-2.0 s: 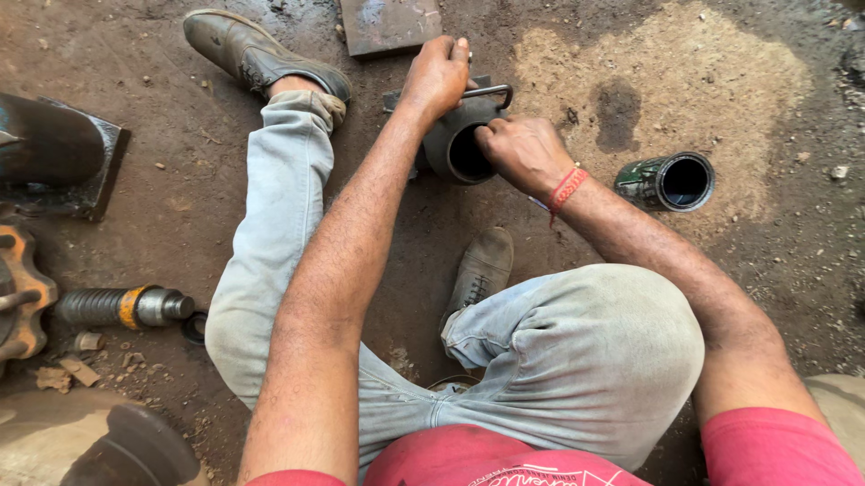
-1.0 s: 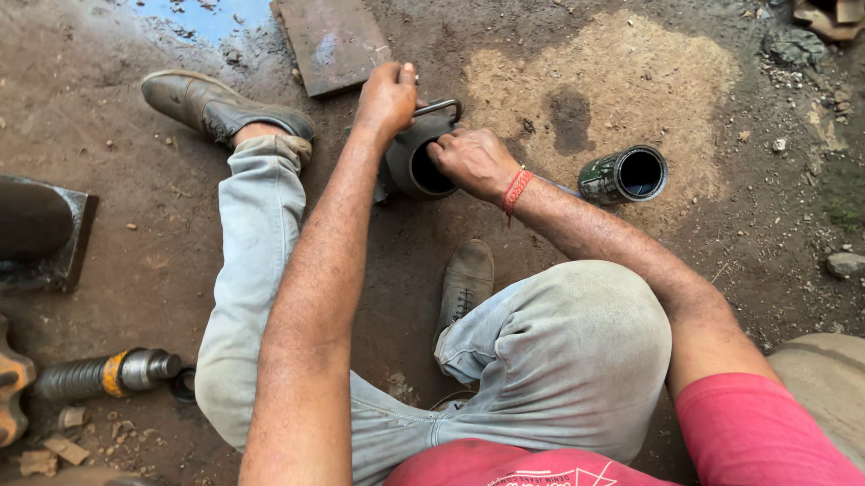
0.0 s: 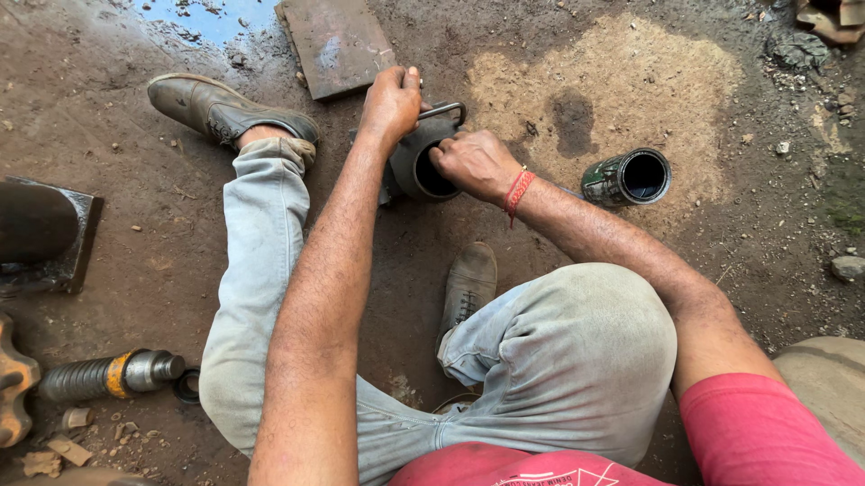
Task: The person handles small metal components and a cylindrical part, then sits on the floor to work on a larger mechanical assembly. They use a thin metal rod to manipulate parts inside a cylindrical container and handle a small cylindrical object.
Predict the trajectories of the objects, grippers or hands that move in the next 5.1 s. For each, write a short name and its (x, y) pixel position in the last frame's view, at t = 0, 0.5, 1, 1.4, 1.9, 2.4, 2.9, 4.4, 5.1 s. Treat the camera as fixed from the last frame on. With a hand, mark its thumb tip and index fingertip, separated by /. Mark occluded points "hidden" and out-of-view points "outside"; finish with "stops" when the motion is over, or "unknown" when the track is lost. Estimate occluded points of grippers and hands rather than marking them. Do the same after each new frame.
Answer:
left hand: (412, 68)/(419, 88) (413, 64)/(418, 85) (412, 65)/(419, 87) (412, 64)/(418, 87) (410, 61)/(415, 80) (410, 58)/(415, 79) (407, 54)/(412, 74) stops
right hand: (447, 161)/(449, 159) (447, 156)/(446, 152) (446, 159)/(446, 156) (446, 156)/(446, 153) (443, 151)/(445, 148) (443, 149)/(445, 146) (448, 142)/(450, 141) (443, 144)/(449, 143) (437, 142)/(443, 140)

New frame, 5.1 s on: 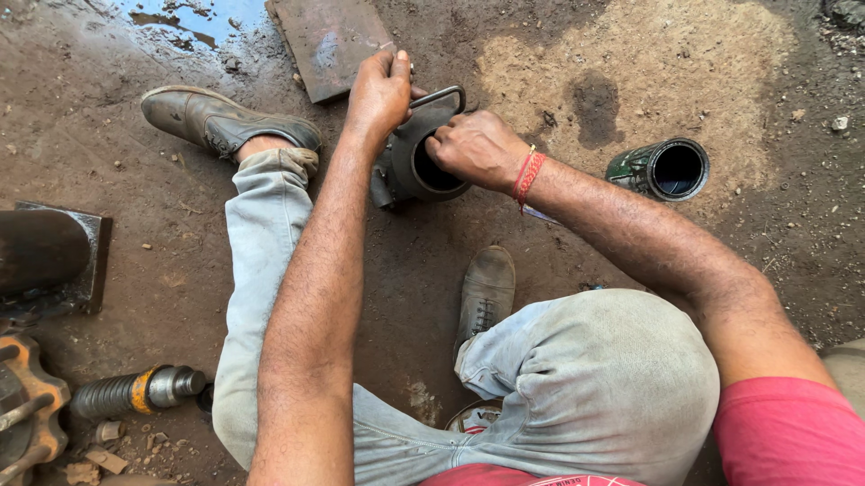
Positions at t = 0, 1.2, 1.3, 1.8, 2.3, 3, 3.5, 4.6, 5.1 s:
thin bent metal rod: hidden (551, 151) (555, 152) (520, 162) (532, 173) (549, 175) (631, 231) hidden (467, 423)
small cylindrical metal valve part: hidden hidden hidden hidden hidden hidden (378, 269) (455, 365) (494, 436)
left hand: (404, 53)/(413, 70) (401, 47)/(410, 61) (400, 46)/(409, 61) (394, 40)/(403, 59) (383, 26)/(393, 47) (326, 25)/(343, 46) (353, 229)/(369, 227) (416, 332)/(436, 329) (452, 374)/(484, 367)
right hand: (444, 150)/(450, 147) (611, 139)/(613, 134) (619, 144)/(621, 140) (565, 159)/(573, 146) (589, 168)/(594, 159) (632, 173)/(634, 170) (746, 255)/(742, 257) outside (504, 484)/(524, 464)

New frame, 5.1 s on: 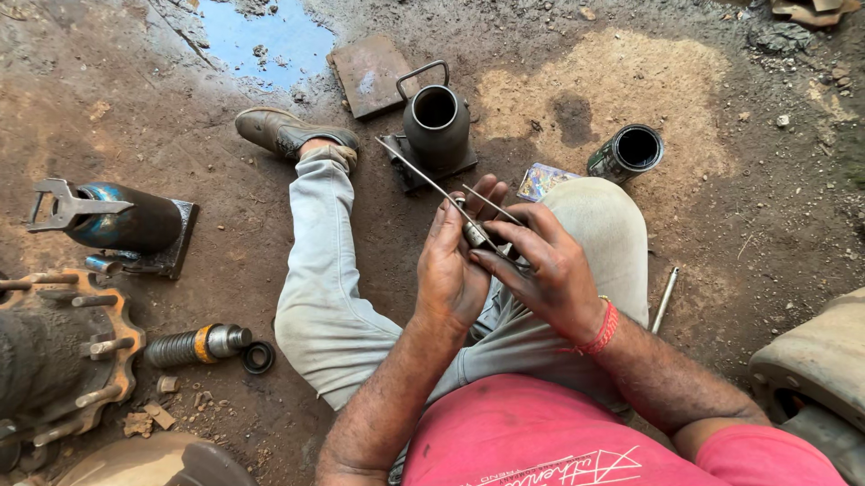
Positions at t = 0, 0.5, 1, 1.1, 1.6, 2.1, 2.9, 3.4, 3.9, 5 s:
thin bent metal rod: (451, 201) (467, 184) (460, 190) (456, 189) (462, 185) (458, 180) (461, 184) stops
small cylindrical metal valve part: (473, 232) (494, 224) (493, 231) (491, 233) (497, 235) (498, 238) (497, 240) (498, 240) (498, 240) (507, 233)
left hand: (446, 203)/(466, 193) (449, 216)/(459, 208) (471, 243)/(474, 229) (471, 242)/(472, 225) (476, 248)/(470, 230) (477, 252)/(468, 234) (477, 254)/(462, 227) (476, 253)/(460, 231) (477, 254)/(461, 233) (473, 248)/(466, 235)
right hand: (480, 260)/(488, 223) (504, 243)/(505, 214) (506, 246)/(502, 219) (505, 247)/(501, 220) (514, 245)/(508, 219) (516, 247)/(509, 221) stops

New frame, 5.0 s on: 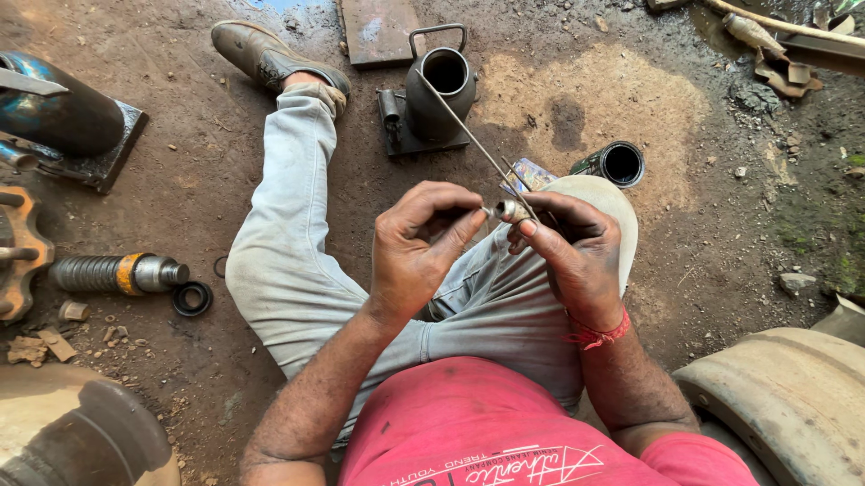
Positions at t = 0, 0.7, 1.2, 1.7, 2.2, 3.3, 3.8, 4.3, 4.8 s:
thin bent metal rod: (482, 150) (481, 154) (477, 152) (478, 156) (471, 157) (468, 156) (473, 150) (464, 160) (466, 159)
small cylindrical metal valve part: (512, 211) (509, 212) (508, 213) (509, 216) (505, 219) stops
left hand: (481, 217)/(478, 202) (488, 219)/(483, 202) (485, 219)/(485, 203) (487, 221)/(485, 201) (488, 226)/(481, 209) (484, 234)/(479, 221) (474, 235)/(475, 210) (473, 222)/(471, 208) (484, 231)/(485, 214)
right hand: (525, 228)/(522, 199) (523, 229)/(523, 199) (522, 228)/(519, 199) (521, 230)/(518, 202) (515, 234)/(517, 206) (519, 231)/(508, 213) stops

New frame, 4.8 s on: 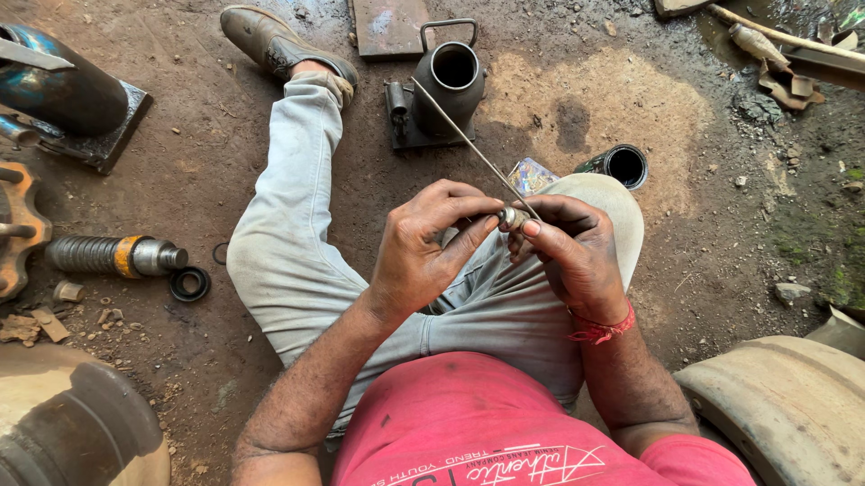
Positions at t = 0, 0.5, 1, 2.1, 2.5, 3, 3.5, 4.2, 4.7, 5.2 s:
thin bent metal rod: (477, 151) (480, 147) (479, 150) (480, 149) (475, 154) (479, 149) (473, 162) stops
left hand: (494, 222)/(497, 205) (496, 226)/(493, 209) (499, 225)/(499, 208) (501, 229)/(501, 206) (501, 229)/(501, 211) (494, 233)/(495, 194) (488, 232)/(491, 200) (477, 222)/(483, 206) stops
right hand: (531, 228)/(521, 206) (533, 225)/(523, 202) (536, 225)/(521, 204) (538, 223)/(519, 205) (532, 229)/(517, 208) (529, 225)/(520, 203) (519, 232)/(514, 204) stops

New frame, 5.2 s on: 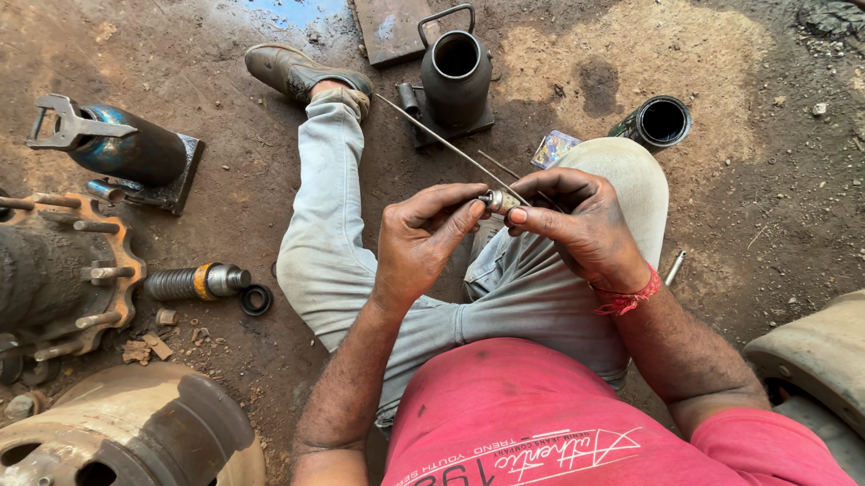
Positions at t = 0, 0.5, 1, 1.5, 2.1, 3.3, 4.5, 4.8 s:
left hand: (477, 210)/(482, 190) (481, 211)/(482, 187) (481, 209)/(480, 193) (486, 213)/(484, 187) (498, 224)/(493, 188) (496, 228)/(491, 195) (481, 216)/(478, 203) (478, 218)/(474, 195)

